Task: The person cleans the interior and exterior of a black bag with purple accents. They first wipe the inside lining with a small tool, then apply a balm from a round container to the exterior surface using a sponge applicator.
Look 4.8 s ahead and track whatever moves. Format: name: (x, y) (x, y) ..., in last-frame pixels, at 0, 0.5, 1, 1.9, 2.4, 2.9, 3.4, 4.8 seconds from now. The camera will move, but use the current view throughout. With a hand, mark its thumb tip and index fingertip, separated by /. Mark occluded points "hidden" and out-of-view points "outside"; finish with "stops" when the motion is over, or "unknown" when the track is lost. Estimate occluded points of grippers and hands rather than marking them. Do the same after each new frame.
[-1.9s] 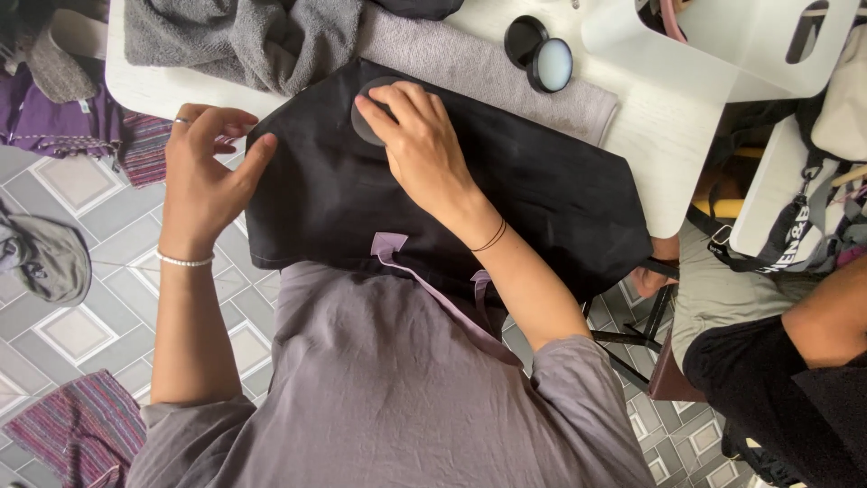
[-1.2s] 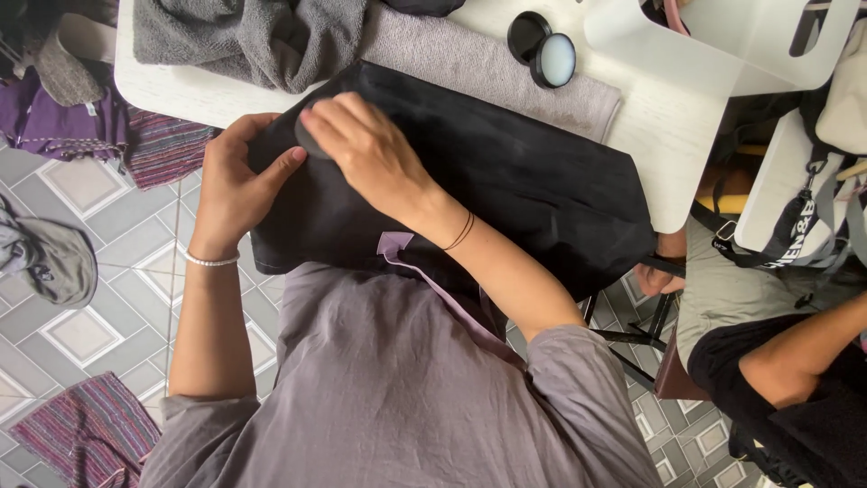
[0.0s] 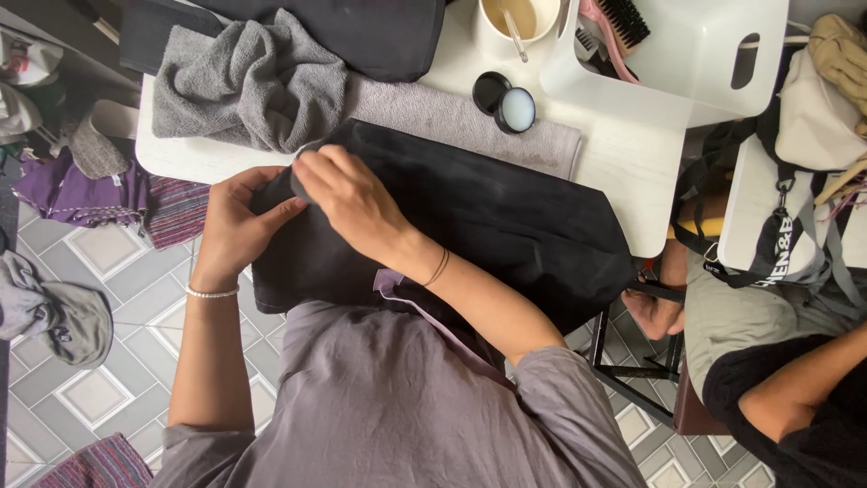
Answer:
round dark gray sponge applicator: (314, 174) (320, 164) (331, 168) (350, 170) (456, 194) (376, 160) (473, 195) (346, 167)
left hand: (305, 200)/(295, 178) (305, 202)/(294, 182) (301, 208)/(290, 188) (303, 169)/(303, 172) (303, 161)/(306, 172) (315, 152)/(304, 173) (318, 151)/(306, 180) (312, 143)/(300, 172)
right hand: (305, 178)/(288, 172) (309, 173)/(294, 166) (321, 174)/(303, 170) (347, 177)/(324, 166) (453, 202)/(433, 200) (378, 166)/(350, 154) (451, 206)/(436, 192) (338, 170)/(315, 159)

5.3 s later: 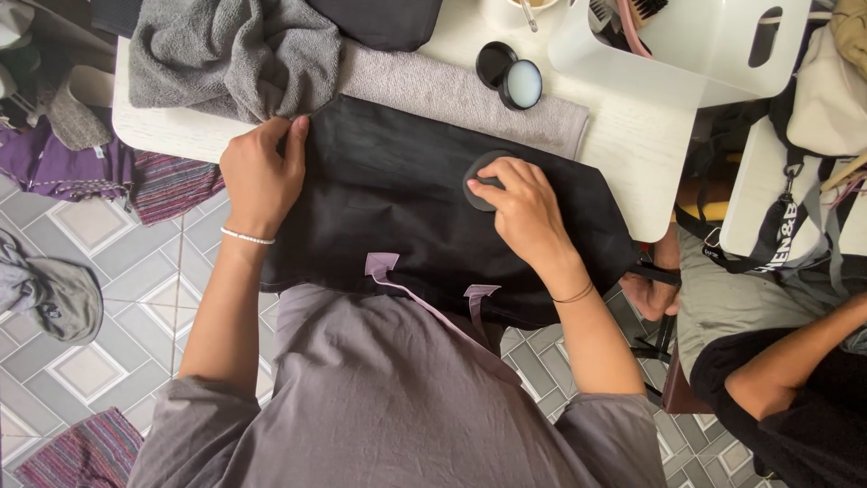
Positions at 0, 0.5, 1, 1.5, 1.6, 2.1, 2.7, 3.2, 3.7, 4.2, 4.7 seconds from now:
round dark gray sponge applicator: (493, 180) (604, 171) (622, 188) (596, 149) (586, 151) (585, 168) (537, 155) (537, 146) (532, 168) (552, 162) (578, 140)
round black jar of pale balm: (522, 84) (522, 84) (516, 92) (530, 123) (528, 121) (518, 121) (512, 132) stops
left hand: (300, 121)/(292, 150) (430, 143)/(430, 121) (520, 123)/(526, 66) (527, 154)/(560, 88) (526, 154)/(554, 85) (509, 154)/(540, 91) (505, 171)/(528, 105) (502, 175)/(524, 106) (496, 171)/(519, 105) stops
right hand: (496, 187)/(471, 190) (605, 170)/(617, 148) (622, 188)/(636, 173) (591, 147)/(610, 125) (582, 150)/(601, 126) (582, 166)/(596, 141) (535, 178)/(537, 146) (540, 172)/(539, 137) (536, 175)/(533, 148) (557, 163)/(562, 138) (566, 149)/(576, 120)

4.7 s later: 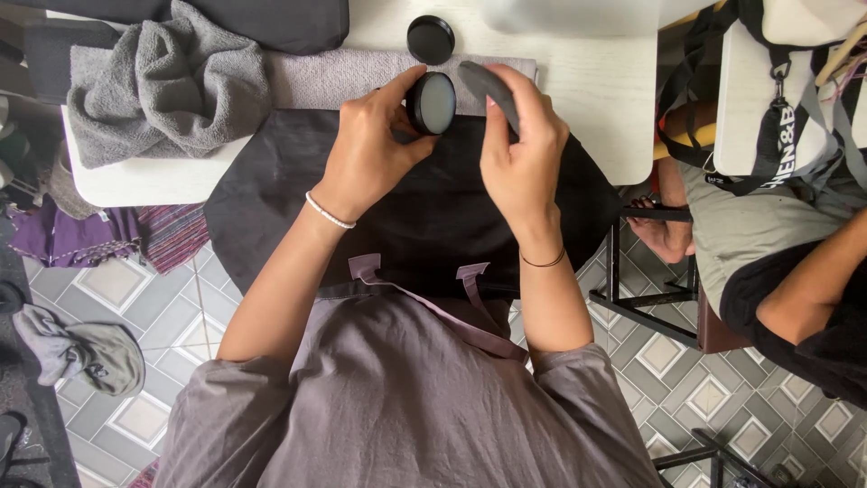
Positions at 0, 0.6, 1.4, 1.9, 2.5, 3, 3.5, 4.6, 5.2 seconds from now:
round dark gray sponge applicator: (489, 94) (463, 123) (561, 133) (555, 140) (563, 155) (517, 152) (539, 170) (524, 176) (515, 161)
round black jar of pale balm: (431, 103) (418, 98) (418, 34) (439, 27) (433, 59) stops
left hand: (426, 146)/(424, 69) (418, 139)/(412, 66) (436, 63)/(402, 11) (450, 56)/(431, 1) (438, 108)/(442, 81) (482, 202)/(472, 123) (481, 204)/(475, 117) (452, 201)/(432, 109) (454, 209)/(429, 104)
right hand: (483, 107)/(479, 73) (470, 123)/(465, 93) (571, 139)/(569, 117) (565, 145)/(564, 123) (553, 158)/(563, 128) (507, 167)/(504, 137) (539, 187)/(531, 157) (506, 189)/(501, 172) (496, 174)/(493, 156)

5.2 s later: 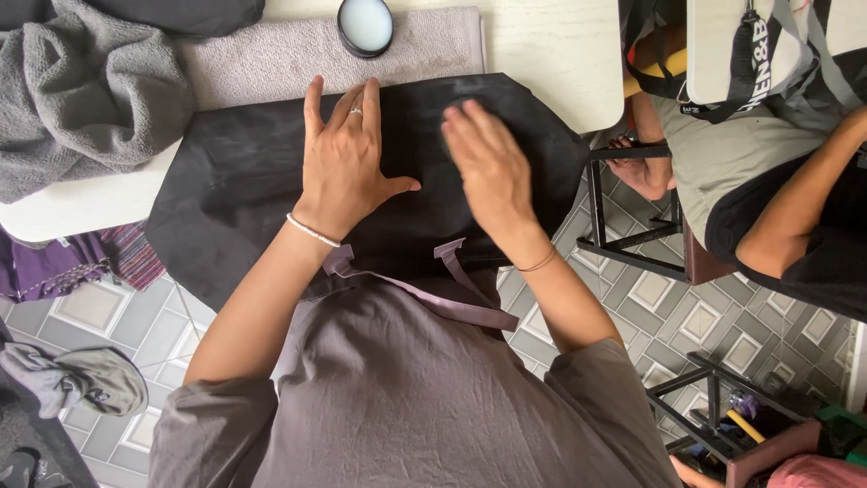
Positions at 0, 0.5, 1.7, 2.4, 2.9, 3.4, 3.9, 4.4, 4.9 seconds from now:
round dark gray sponge applicator: (469, 125) (425, 136) (434, 141) (509, 109) (514, 140) (480, 170) (464, 145) (444, 158) (431, 169)
right hand: (451, 142)/(445, 123) (423, 160)/(403, 140) (422, 161)/(411, 146) (485, 135)/(481, 107) (511, 158)/(494, 132) (485, 179)/(475, 166) (469, 155)/(450, 133) (447, 164)/(427, 139) (430, 180)/(410, 159)

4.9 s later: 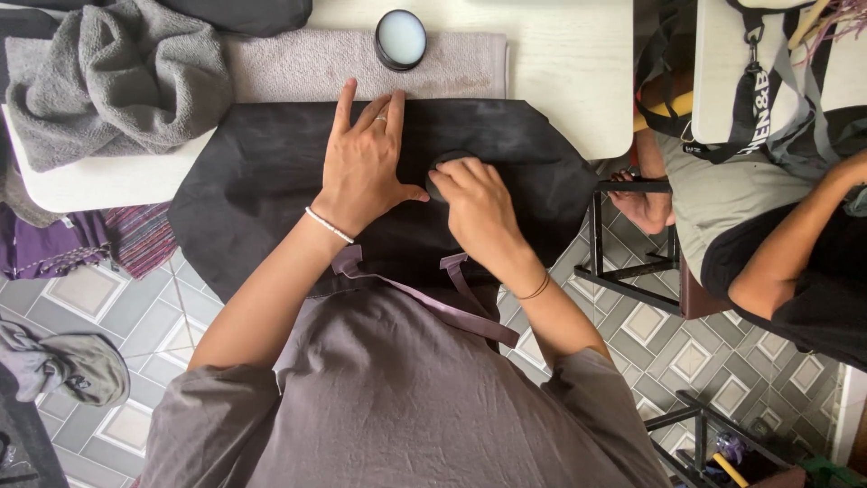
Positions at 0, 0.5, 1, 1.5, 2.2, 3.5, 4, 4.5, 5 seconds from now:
round dark gray sponge applicator: (454, 176) (454, 167) (432, 148) (418, 142) (418, 170) (419, 131) (454, 118) (500, 153) (537, 172)
left hand: (423, 192)/(394, 86) (397, 181)/(372, 83) (391, 183)/(371, 77) (387, 182)/(364, 65) (385, 177)/(364, 63) (386, 171)/(367, 63) (393, 170)/(373, 74) (399, 177)/(382, 82) (405, 170)/(382, 83)
right hand: (451, 187)/(435, 164) (440, 185)/(429, 164) (417, 170)/(409, 141) (404, 164)/(395, 133) (416, 178)/(395, 158) (410, 145)/(396, 112) (457, 139)/(433, 106) (499, 171)/(476, 142) (526, 190)/(510, 170)

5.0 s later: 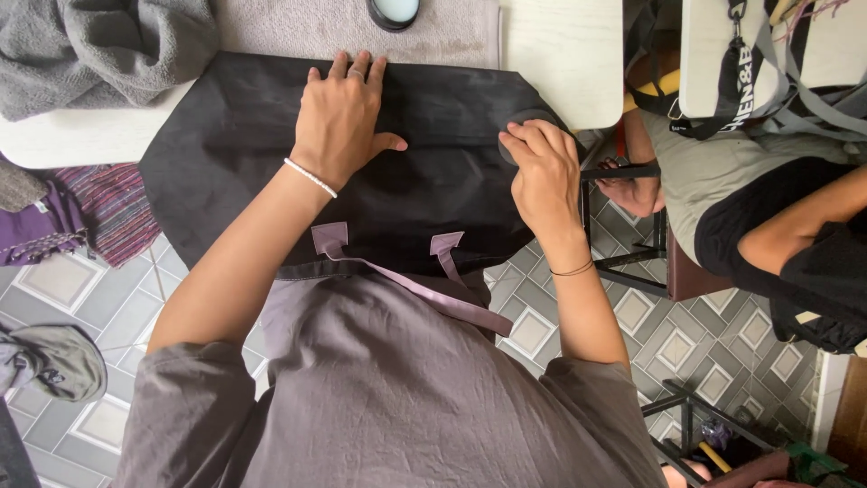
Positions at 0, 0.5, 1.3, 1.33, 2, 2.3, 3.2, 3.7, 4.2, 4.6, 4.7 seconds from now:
round dark gray sponge applicator: (528, 138) (544, 114) (492, 89) (493, 88) (427, 32) (448, 40) (456, 57) (463, 59) (600, 77) (611, 120) (601, 124)
round black jar of pale balm: (393, 8) (393, 8) (394, 12) (395, 14) (414, 31) (417, 32) (417, 26) (422, 34) (363, 19) (365, 8) (365, 8)
left hand: (397, 145)/(373, 54) (397, 145)/(371, 53) (404, 48)/outside (404, 46)/outside (423, 73)/outside (419, 76)/outside (410, 72)/outside (412, 76)/outside (370, 49)/outside (371, 51)/outside (416, 70)/(421, 17)
right hand: (518, 156)/(502, 137) (538, 138)/(521, 115) (492, 99)/(499, 70) (493, 97)/(501, 69) (424, 52)/(412, 11) (469, 49)/(436, 21) (473, 60)/(443, 26) (474, 57)/(447, 29) (603, 91)/(621, 55) (606, 130)/(621, 99) (593, 135)/(603, 98)

